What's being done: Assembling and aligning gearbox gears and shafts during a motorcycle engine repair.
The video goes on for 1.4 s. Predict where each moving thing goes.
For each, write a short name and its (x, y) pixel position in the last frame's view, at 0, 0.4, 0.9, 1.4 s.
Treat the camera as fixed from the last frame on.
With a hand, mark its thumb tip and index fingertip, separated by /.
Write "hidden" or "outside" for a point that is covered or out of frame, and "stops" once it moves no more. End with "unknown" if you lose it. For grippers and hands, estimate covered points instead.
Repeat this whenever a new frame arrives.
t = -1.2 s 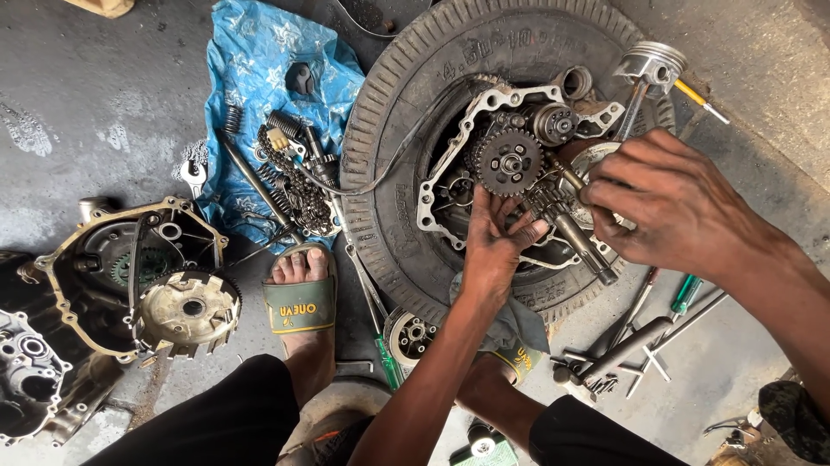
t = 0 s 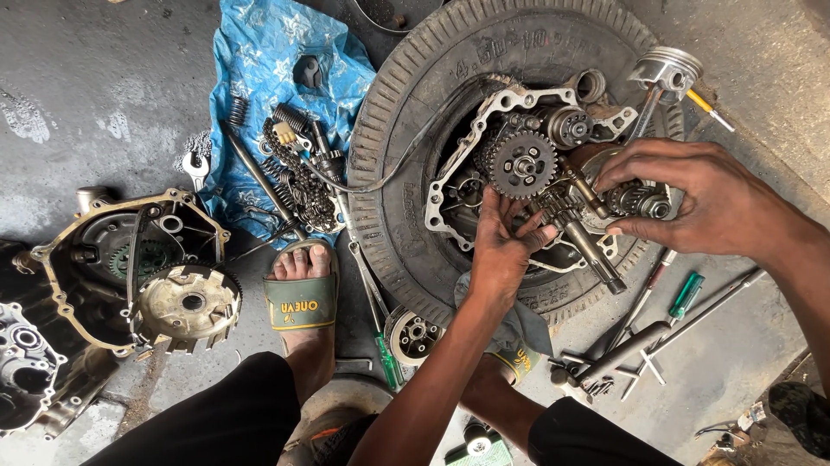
gearbox gear cluster with shafts: (546, 197) (545, 195) (540, 188) (547, 179)
left hand: (554, 232)/(498, 175) (553, 230)/(504, 176) (546, 218)/(499, 181) (558, 211)/(520, 178)
right hand: (612, 239)/(603, 193) (609, 232)/(576, 165) (594, 208)/(578, 160) (599, 193)/(585, 149)

